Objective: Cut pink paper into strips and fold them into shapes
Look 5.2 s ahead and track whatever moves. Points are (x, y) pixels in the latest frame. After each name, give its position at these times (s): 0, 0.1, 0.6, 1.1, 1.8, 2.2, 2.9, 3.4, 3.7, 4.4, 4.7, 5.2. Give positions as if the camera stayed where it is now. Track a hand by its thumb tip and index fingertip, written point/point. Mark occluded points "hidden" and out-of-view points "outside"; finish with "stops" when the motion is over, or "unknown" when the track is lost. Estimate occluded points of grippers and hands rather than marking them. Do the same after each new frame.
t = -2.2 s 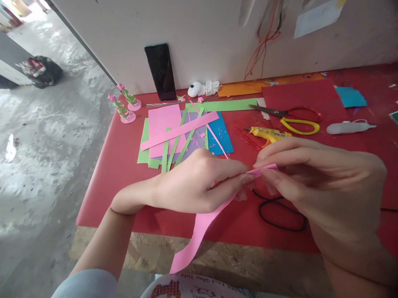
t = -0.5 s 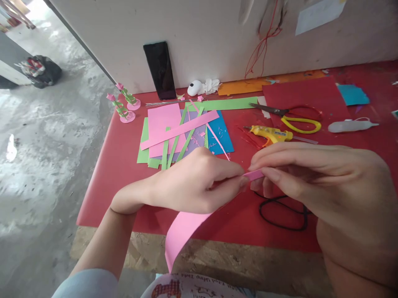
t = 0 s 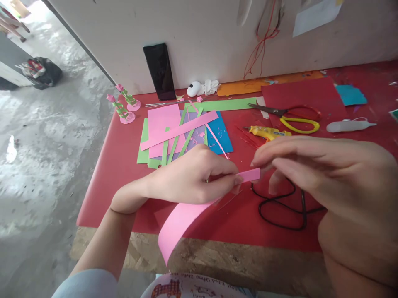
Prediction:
long pink paper strip: (198, 209) (198, 209) (194, 200) (185, 180) (187, 185) (181, 182) (204, 173) (204, 174) (205, 175) (208, 172) (207, 175) (204, 170)
left hand: (236, 178)/(224, 201) (239, 178)/(223, 201) (241, 171)/(222, 192) (229, 149)/(217, 169) (237, 157)/(219, 173) (234, 150)/(222, 168) (250, 148)/(246, 161) (246, 153)/(235, 168) (258, 153)/(241, 163) (264, 162)/(243, 165) (261, 153)/(247, 169) (253, 142)/(239, 163)
right hand: (268, 162)/(256, 170) (255, 172)/(250, 176) (243, 165)/(242, 173) (256, 128)/(256, 131) (241, 149)/(241, 152) (271, 119)/(268, 126) (247, 137)/(262, 157) (246, 137)/(273, 158) (249, 133)/(270, 153) (260, 130)/(287, 153) (261, 134)/(293, 156) (254, 140)/(252, 133)

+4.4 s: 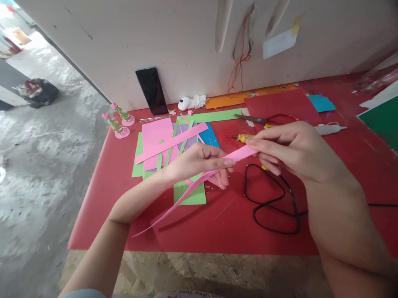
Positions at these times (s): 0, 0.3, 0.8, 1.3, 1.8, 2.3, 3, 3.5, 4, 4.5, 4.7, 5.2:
long pink paper strip: (198, 182) (196, 185) (193, 181) (203, 185) (207, 185) (202, 184) (204, 195) (205, 177) (223, 154) (227, 158) (229, 160) (229, 166)
left hand: (244, 170)/(229, 173) (242, 162)/(232, 177) (234, 153)/(223, 172) (246, 156)/(244, 175) (242, 169)/(238, 184) (237, 161)/(233, 178) (247, 183)/(237, 198) (236, 157)/(236, 173) (237, 162)/(229, 164) (240, 169)/(227, 173) (231, 157)/(227, 173) (243, 164)/(236, 186)
right hand: (238, 142)/(265, 161) (239, 145)/(269, 163) (236, 150)/(233, 145) (232, 152)/(239, 155) (235, 150)/(240, 154) (223, 159)/(226, 158) (256, 129)/(272, 130) (224, 147)/(234, 155) (248, 131)/(254, 137) (231, 151)/(236, 152) (231, 155)/(233, 150) (238, 159)/(235, 154)

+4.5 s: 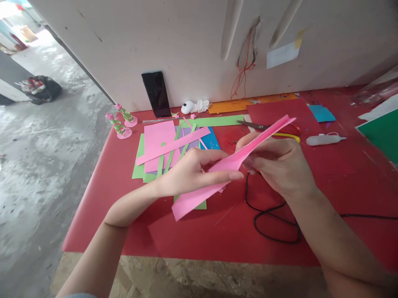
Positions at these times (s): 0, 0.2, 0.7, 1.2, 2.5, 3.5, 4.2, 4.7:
long pink paper strip: (231, 164) (233, 167) (234, 172) (242, 172) (240, 161) (240, 173) (230, 180) (201, 140)
left hand: (244, 175)/(231, 179) (236, 163)/(231, 179) (249, 171)/(240, 193) (240, 185)/(258, 193) (244, 171)/(237, 184) (225, 172)/(234, 169) (228, 176)/(236, 172) (227, 148)/(243, 143)
right hand: (236, 157)/(241, 158) (236, 161)/(238, 157) (243, 166)/(241, 161) (251, 162)/(252, 162) (242, 156)/(246, 154) (252, 170)/(244, 168) (246, 174)/(247, 181) (230, 167)/(233, 190)

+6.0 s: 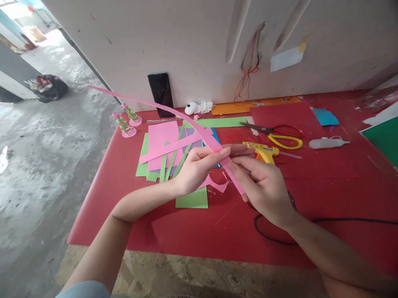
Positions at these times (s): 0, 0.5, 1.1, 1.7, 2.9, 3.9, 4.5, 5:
long pink paper strip: (195, 125) (191, 123) (195, 126) (198, 130) (205, 135) (205, 136) (206, 132) (208, 136)
left hand: (232, 148)/(228, 177) (224, 131)/(239, 147) (235, 150)/(231, 181) (237, 142)/(230, 175) (233, 152)/(252, 167) (231, 152)/(256, 166) (233, 152)/(251, 162) (228, 150)/(249, 165)
right hand: (225, 163)/(219, 170) (224, 162)/(224, 178) (218, 163)/(224, 181) (223, 160)/(225, 182) (219, 166)/(216, 189) (221, 169)/(220, 194) (220, 170)/(217, 190) (220, 174)/(221, 198)

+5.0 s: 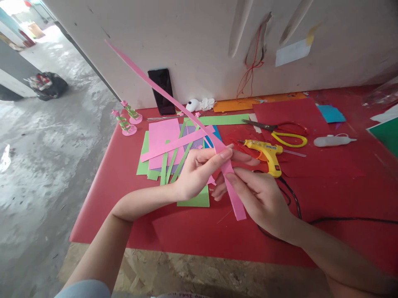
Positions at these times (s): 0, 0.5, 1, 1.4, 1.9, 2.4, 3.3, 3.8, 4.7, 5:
long pink paper strip: (210, 134) (214, 140) (212, 131) (217, 136) (221, 147) (234, 151) (224, 159) (221, 161) (237, 157) (239, 161)
left hand: (232, 148)/(253, 164) (224, 141)/(247, 152) (234, 144)/(251, 160) (242, 154)/(257, 156) (238, 153)/(248, 176) (236, 149)/(236, 152) (213, 130)/(208, 142) (182, 105)/(192, 115) (248, 162)/(249, 146) (243, 162)/(244, 148)
right hand: (223, 173)/(223, 198) (220, 171)/(219, 195) (221, 172)/(222, 191) (221, 166)/(219, 194) (222, 170)/(217, 198) (231, 174)/(222, 176) (226, 166)/(227, 182) (225, 168)/(230, 187) (233, 158)/(236, 177) (237, 165)/(242, 187)

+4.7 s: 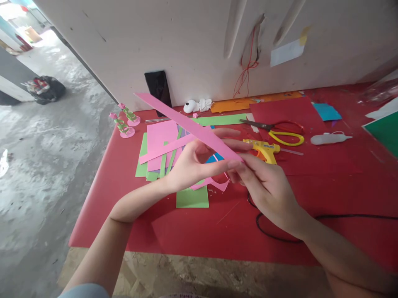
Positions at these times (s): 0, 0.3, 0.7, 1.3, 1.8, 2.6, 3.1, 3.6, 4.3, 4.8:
long pink paper strip: (233, 157) (235, 161) (233, 158) (228, 159) (231, 152) (232, 166) (233, 164) (233, 165) (233, 163) (233, 176)
left hand: (243, 162)/(245, 146) (238, 162)/(240, 148) (237, 159)/(234, 156) (244, 160)/(231, 155) (247, 151)/(234, 157) (241, 155)/(228, 166) (237, 142)/(229, 163) (240, 154)/(227, 158) (229, 140)/(221, 152) (227, 145)/(232, 155)
right hand: (229, 158)/(234, 177) (233, 165)/(239, 187) (234, 160)/(235, 185) (226, 159)/(228, 175) (230, 156)/(230, 176) (228, 157)/(228, 186) (230, 160)/(225, 186) (231, 159)/(226, 181) (230, 161)/(236, 186) (228, 160)/(209, 176)

